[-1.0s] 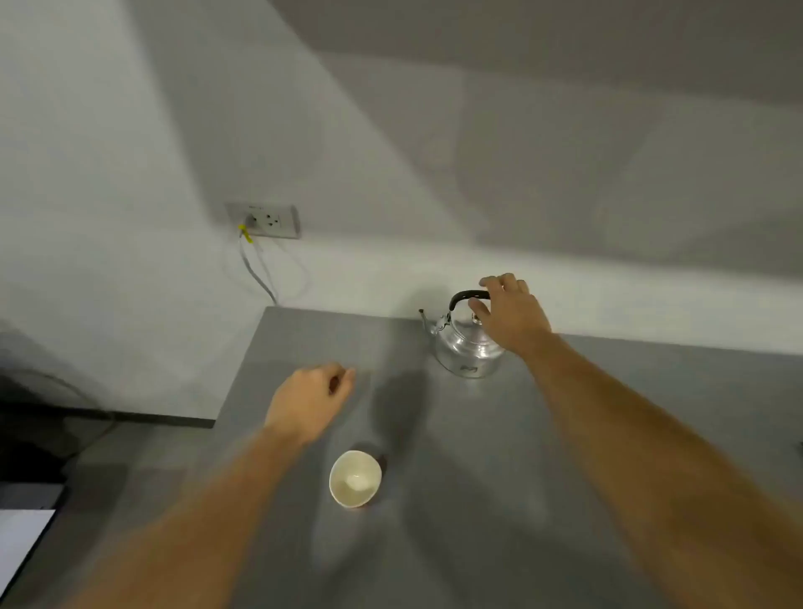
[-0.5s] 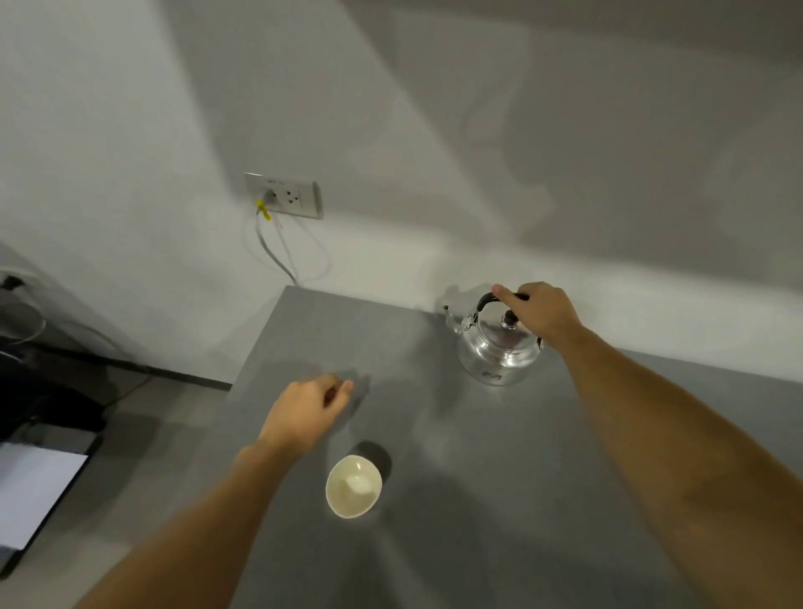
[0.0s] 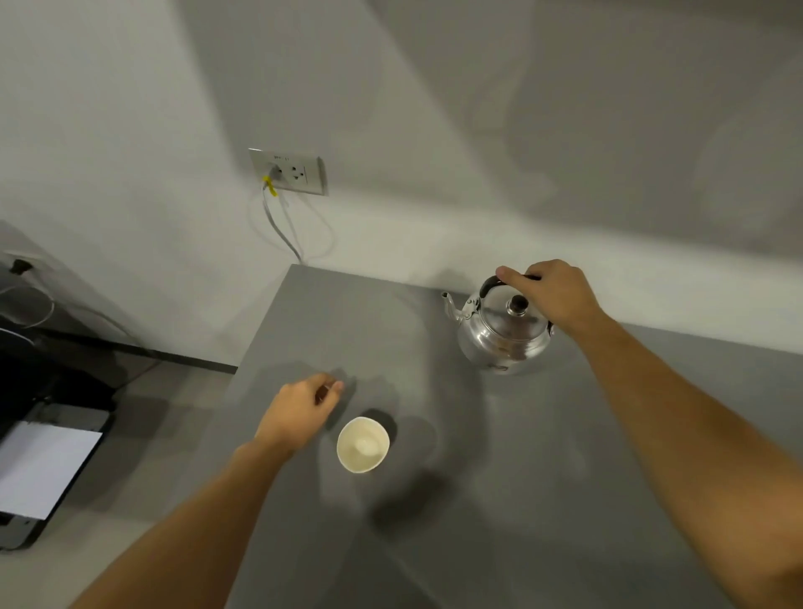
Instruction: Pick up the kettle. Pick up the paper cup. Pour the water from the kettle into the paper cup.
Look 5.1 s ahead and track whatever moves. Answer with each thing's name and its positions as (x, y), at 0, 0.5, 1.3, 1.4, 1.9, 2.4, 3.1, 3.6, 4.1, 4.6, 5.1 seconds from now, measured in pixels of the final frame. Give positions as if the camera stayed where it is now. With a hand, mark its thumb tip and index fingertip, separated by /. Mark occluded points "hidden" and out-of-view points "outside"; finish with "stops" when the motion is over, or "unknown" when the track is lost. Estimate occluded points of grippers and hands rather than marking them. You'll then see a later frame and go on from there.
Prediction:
silver metal kettle: (504, 331) (500, 412) (469, 490) (465, 485) (455, 463) (457, 456) (458, 453) (459, 451) stops
left hand: (338, 385)/(333, 396) (337, 484)/(339, 419) (381, 475)/(369, 427) stops
right hand: (499, 268)/(532, 301) (500, 349)/(540, 384) (426, 427)/(488, 459) (414, 420)/(474, 451) (385, 407)/(441, 421) (375, 400)/(417, 410) (372, 400)/(414, 410) (369, 399)/(410, 407) (367, 399)/(402, 405) stops

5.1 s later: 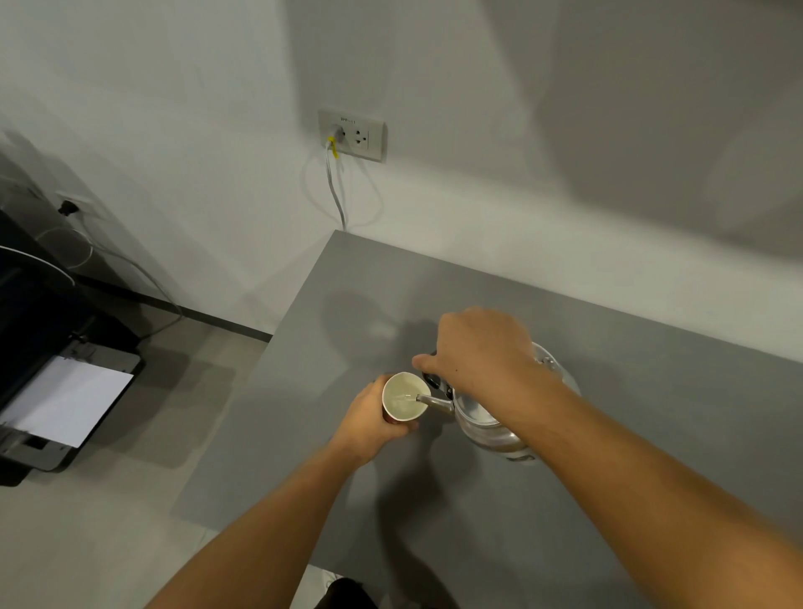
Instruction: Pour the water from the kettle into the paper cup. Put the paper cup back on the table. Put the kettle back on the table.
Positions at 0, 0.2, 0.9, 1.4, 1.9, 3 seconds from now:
silver metal kettle: (513, 401) (514, 400) (512, 419) (516, 434) (545, 396) (538, 295)
left hand: (418, 427)/(405, 383) (419, 428)/(406, 384) (416, 428)/(407, 386) (429, 426)/(410, 381) (409, 325)/(406, 334) (431, 273)/(424, 282)
right hand: (423, 349)/(457, 355) (422, 349)/(455, 355) (449, 360)/(497, 376) (490, 370)/(540, 406) (552, 320)/(582, 370) (548, 240)/(580, 268)

